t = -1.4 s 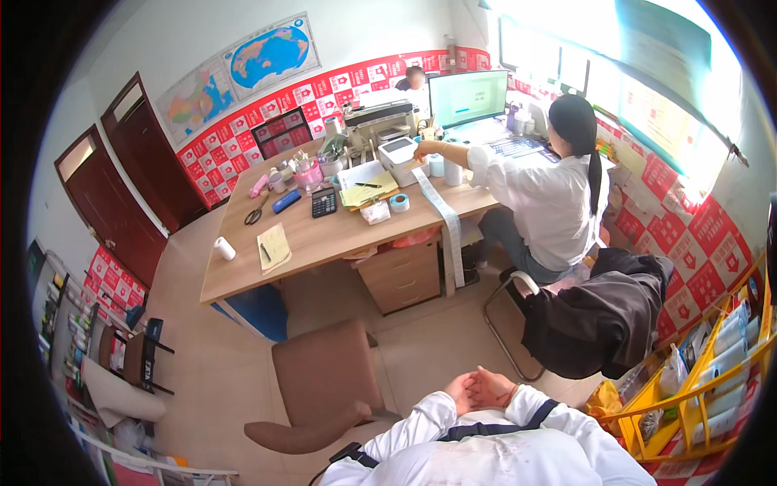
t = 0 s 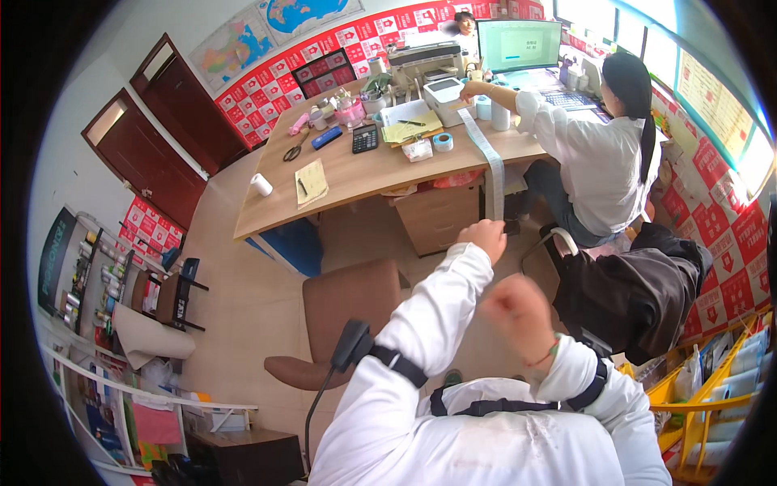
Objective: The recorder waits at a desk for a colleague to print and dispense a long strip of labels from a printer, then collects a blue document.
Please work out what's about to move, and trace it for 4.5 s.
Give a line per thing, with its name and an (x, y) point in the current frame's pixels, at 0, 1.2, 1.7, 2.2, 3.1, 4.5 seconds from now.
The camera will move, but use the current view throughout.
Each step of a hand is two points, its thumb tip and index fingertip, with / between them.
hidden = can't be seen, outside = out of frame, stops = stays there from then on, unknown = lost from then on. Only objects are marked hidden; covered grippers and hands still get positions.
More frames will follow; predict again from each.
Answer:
left hand: (495, 235)/(494, 226) (472, 262)/(471, 264) (512, 242)/(509, 241) (520, 206)/(521, 205) (519, 186)/(523, 183) (637, 284)/(658, 272)
right hand: (485, 310)/(490, 307) (428, 383)/(433, 390) (463, 351)/(474, 362) (468, 377)/(470, 367) (458, 393)/(451, 392) (525, 313)/(511, 301)

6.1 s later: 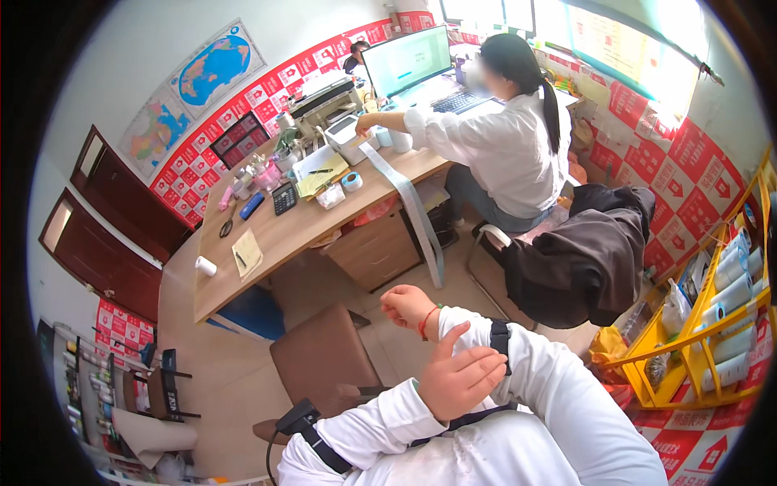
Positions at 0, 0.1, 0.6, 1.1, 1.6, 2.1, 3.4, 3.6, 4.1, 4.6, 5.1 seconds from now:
left hand: (494, 374)/(501, 372) (490, 376)/(496, 373) outside outside (372, 353)/(391, 346) (360, 352)/(380, 347) outside outside (431, 364)/(428, 336) (372, 323)/(354, 303) (376, 318)/(367, 302)
right hand: (384, 297)/(383, 301) (383, 296)/(383, 299) (405, 323)/(404, 325) (452, 335)/(449, 339) (467, 334)/(464, 338) (472, 350)/(462, 355) (504, 441)/(496, 453) (455, 305)/(440, 324) (435, 311)/(418, 319) (417, 258)/(424, 255) (433, 257)/(430, 260)

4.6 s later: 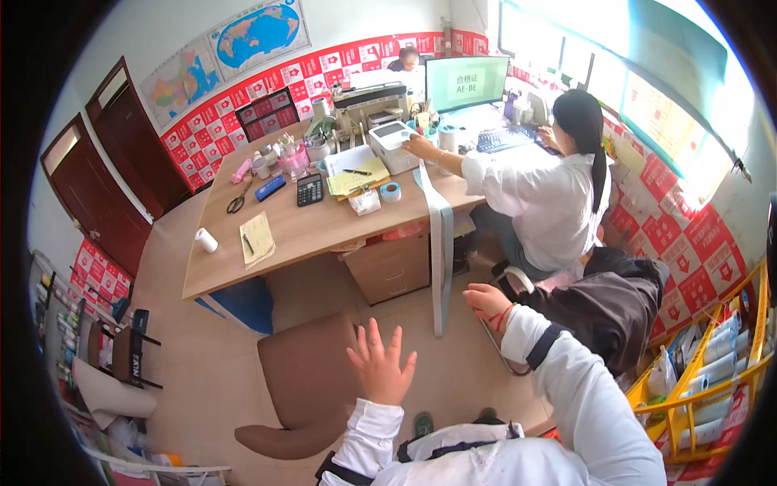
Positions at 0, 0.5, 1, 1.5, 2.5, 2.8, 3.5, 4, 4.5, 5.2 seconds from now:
blue paper document: hidden (524, 130) (524, 130) (524, 130) (522, 157) (487, 158) (407, 308) (401, 342) (411, 339) (400, 359)
left hand: (413, 357)/(398, 332) (414, 350)/(405, 331) (405, 351)/(407, 336) (382, 373)/(380, 359) (424, 337)/(420, 320) (419, 311)/(411, 296) (396, 363)/(400, 354) (388, 382)/(395, 372) (387, 379)/(392, 370) unknown
right hand: (465, 295)/(466, 291) (478, 296)/(471, 297) (481, 293)/(469, 297) (476, 291)/(465, 295) (515, 184)/(512, 196) (493, 214)/(488, 212) (453, 342)/(449, 333) (454, 322)/(450, 311) (452, 256)/(467, 243) (433, 230)/(445, 225)

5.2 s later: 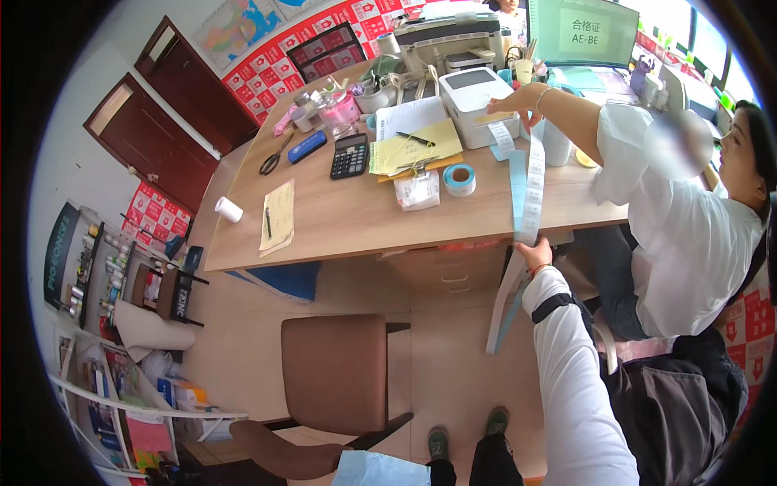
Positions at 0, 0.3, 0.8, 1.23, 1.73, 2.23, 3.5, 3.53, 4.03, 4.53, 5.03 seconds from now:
blue paper document: (380, 482) (381, 474) outside hidden outside outside outside outside hidden hidden hidden
long strip of printed labels: (520, 247) (508, 244) (444, 436) outside hidden hidden hidden hidden hidden hidden hidden
right hand: (516, 245)/(535, 239) (507, 252)/(508, 251) (469, 485)/(460, 471) outside unknown

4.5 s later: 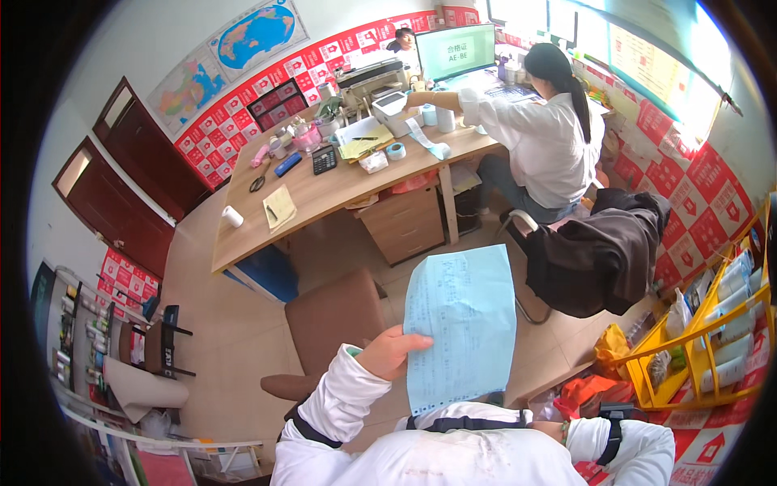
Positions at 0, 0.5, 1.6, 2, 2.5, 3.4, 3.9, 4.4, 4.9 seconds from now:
blue paper document: (461, 327) (468, 339) (491, 340) (492, 348) (481, 378) (462, 376) (461, 381) (457, 381) (454, 378)
left hand: (429, 339)/(444, 326) (436, 343)/(451, 335) (445, 351)/(455, 340) (445, 360)/(457, 349) (451, 383)/(462, 376) (436, 380)/(448, 372) (438, 380)/(450, 373) (435, 383)/(446, 373) (428, 382)/(441, 373)
right hand: (520, 443)/(514, 449) (517, 366)/(506, 362) (525, 361)/(522, 340) (536, 364)/(532, 343) (507, 382)/(493, 370) (493, 372)/(474, 363) (500, 375)/(480, 367) (493, 378)/(474, 371) (484, 378)/(469, 370)

